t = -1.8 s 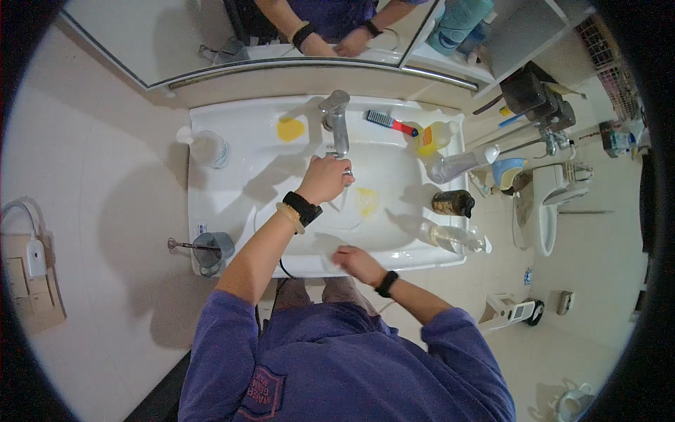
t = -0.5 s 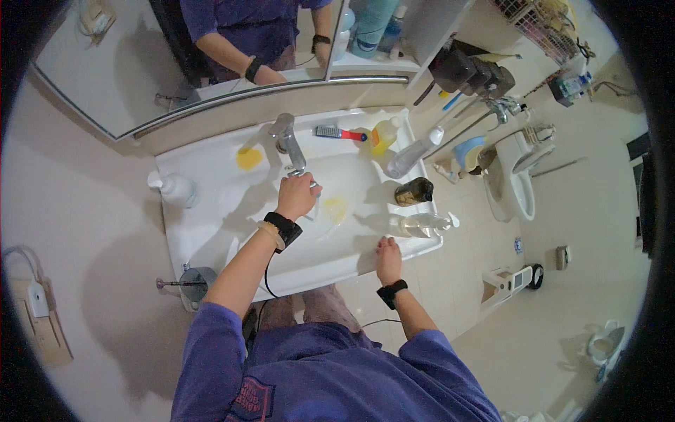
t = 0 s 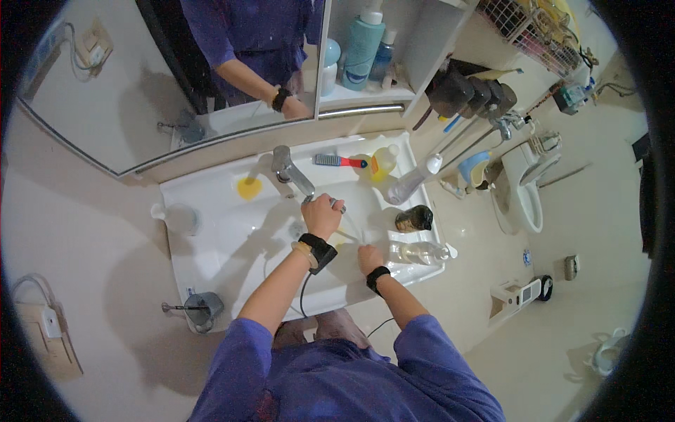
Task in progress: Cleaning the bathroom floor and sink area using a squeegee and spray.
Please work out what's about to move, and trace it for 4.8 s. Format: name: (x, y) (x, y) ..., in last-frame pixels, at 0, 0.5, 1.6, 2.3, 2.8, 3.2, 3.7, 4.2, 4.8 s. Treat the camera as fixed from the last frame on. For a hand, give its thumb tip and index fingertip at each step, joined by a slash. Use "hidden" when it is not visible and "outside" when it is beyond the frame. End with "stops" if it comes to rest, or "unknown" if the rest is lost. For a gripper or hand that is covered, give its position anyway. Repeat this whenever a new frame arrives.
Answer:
chrome swivel faucet extender: (323, 199) (325, 199) (318, 206) (334, 190) (323, 200) (306, 213) (287, 218) stops
small white wipe: (365, 247) (371, 245) (367, 236) (362, 198) (362, 196) (358, 243) (352, 234) (350, 238) (261, 258)
left hand: (341, 201)/(331, 205) (346, 204)/(336, 204) (339, 216)/(331, 215) (354, 191)/(343, 191) (342, 209)/(333, 206) (326, 227)/(319, 224) (305, 239)/(301, 232) (305, 242)/(303, 230) (263, 336)/(257, 322)
right hand: (362, 253)/(363, 254) (368, 250)/(369, 249) (362, 242)/(363, 237) (355, 211)/(359, 196) (354, 213)/(358, 197) (358, 256)/(358, 249) (351, 252)/(352, 235) (354, 257)/(353, 243) (249, 274)/(255, 262)

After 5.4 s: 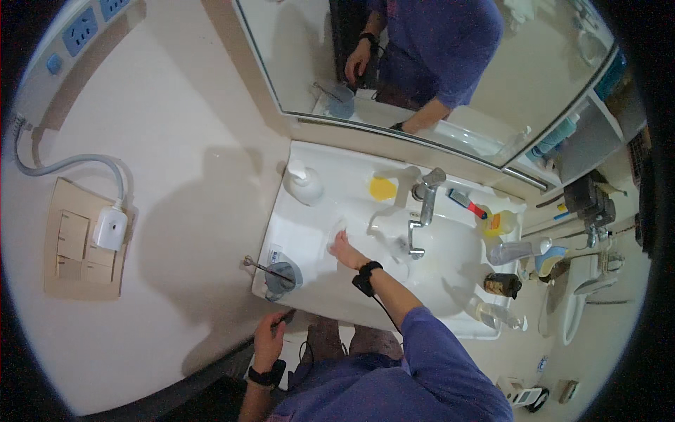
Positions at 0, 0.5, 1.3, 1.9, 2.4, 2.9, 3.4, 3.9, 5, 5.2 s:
small white wipe: (339, 233) (334, 227) (305, 223) (302, 210) (301, 252) (280, 255) (295, 246) (294, 275) (288, 282) (280, 271)
gray cup with toothbrush: (282, 277) (282, 277) (282, 277) (282, 277) (282, 277) (282, 277) (265, 282) (277, 252) (281, 246) (281, 246)
white toothpaste tube: (275, 256) (275, 256) (275, 256) (275, 256) (275, 256) (275, 256) (275, 256) (275, 256) (262, 283) (257, 301)
left hand: (284, 324)/(280, 312) (278, 299)/(279, 298) (269, 308)/(269, 307) (270, 303)/(269, 302) (264, 301)/(263, 300) (263, 309)/(262, 307) (261, 304)/(261, 304) (272, 271)/(272, 271) (264, 301)/(257, 297) (258, 318)/(252, 316)
right hand: (333, 254)/(335, 243) (329, 230)/(339, 217) (303, 246)/(306, 223) (298, 225)/(298, 207) (310, 270)/(302, 251) (290, 269)/(280, 256) (309, 258)/(297, 247) (304, 293)/(293, 278) (296, 302)/(290, 284) (279, 290)/(277, 274)

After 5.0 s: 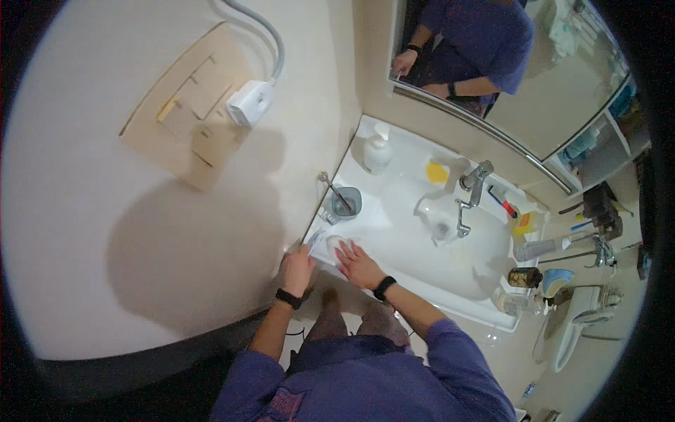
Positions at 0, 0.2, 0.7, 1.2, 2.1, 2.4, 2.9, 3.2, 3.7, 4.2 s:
small white wipe: (336, 246) (330, 234) (341, 235) (429, 284) (442, 278) (448, 264) (456, 255) (461, 232) (470, 227) (484, 212)
white toothpaste tube: (314, 241) (307, 256) (302, 275) (333, 250) (333, 241) stops
left hand: (310, 260)/(305, 255) (304, 274)/(298, 271) (298, 289)/(294, 285) (321, 265)/(320, 261) (336, 266)/(334, 250) (362, 264)/(363, 249) (418, 258)/(420, 244) (431, 264)/(432, 252) (432, 261)/(432, 250) (426, 262)/(425, 252)
right hand: (341, 266)/(338, 248) (325, 252)/(326, 237) (336, 254)/(339, 236) (425, 286)/(429, 279) (436, 284)/(432, 278) (436, 271)/(441, 261) (443, 262)/(453, 249) (447, 239)/(460, 228) (456, 224)/(472, 222) (469, 228)/(485, 211)

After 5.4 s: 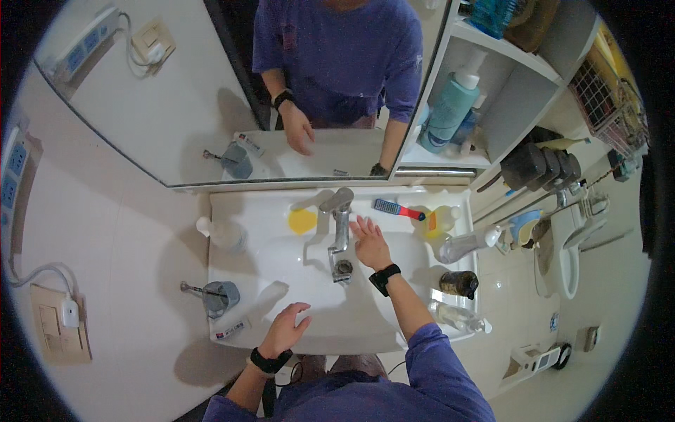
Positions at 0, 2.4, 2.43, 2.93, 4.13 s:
small white wipe: (361, 225) (369, 223) (365, 226) (379, 224) (387, 215)
red-handled scrub brush: (399, 210) (399, 210) (399, 210) (399, 210) (417, 208)
left hand: (310, 319)/(307, 309) (345, 272)/(353, 291) (346, 272)/(353, 290) (345, 273)/(350, 277) (345, 277)/(351, 278)
right hand: (358, 243)/(353, 222) (369, 247)/(360, 225) (366, 248)/(358, 226) (381, 249)/(379, 223) (379, 237)/(390, 213)

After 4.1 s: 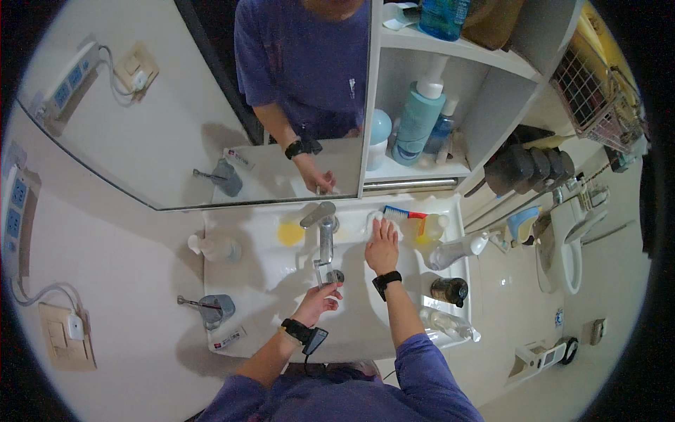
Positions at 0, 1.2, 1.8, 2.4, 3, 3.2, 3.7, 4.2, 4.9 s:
small white wipe: (377, 222) (344, 242) (359, 233) (333, 234) (324, 252) (322, 243) (331, 227) (340, 218) (340, 222)
left hand: (334, 285)/(341, 286) (336, 283)/(340, 292) (336, 279)/(336, 293) (332, 279)/(332, 293) stops
right hand: (370, 243)/(379, 220) (343, 262)/(335, 242) (359, 251)/(354, 231) (337, 245)/(333, 234) (337, 268)/(326, 257) (332, 254)/(325, 248) (332, 232)/(336, 223) (340, 223)/(331, 212) (338, 227)/(339, 216)

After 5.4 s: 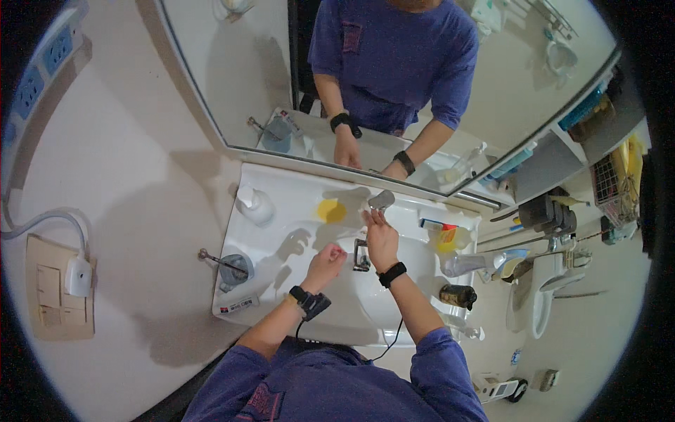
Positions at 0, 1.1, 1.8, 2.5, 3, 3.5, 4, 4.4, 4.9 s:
small white wipe: (369, 215) (374, 203) (370, 209) (360, 233) (359, 260) (353, 257) (375, 262) (358, 254) (356, 253)
left hand: (345, 254)/(342, 254) (373, 203)/(371, 200) (371, 212)/(370, 212) (357, 232)/(363, 226) (346, 267)/(362, 261) (343, 260)/(354, 252) (365, 271)/(369, 261) (347, 261)/(349, 264) (347, 262)/(347, 265)
right hand: (372, 231)/(367, 213) (398, 266)/(400, 252) (401, 273)/(402, 264) (396, 281)/(397, 275) (377, 271)/(376, 264) (374, 276)/(375, 266) (379, 271)/(384, 255) (359, 253)/(357, 248) (362, 248)/(352, 247)

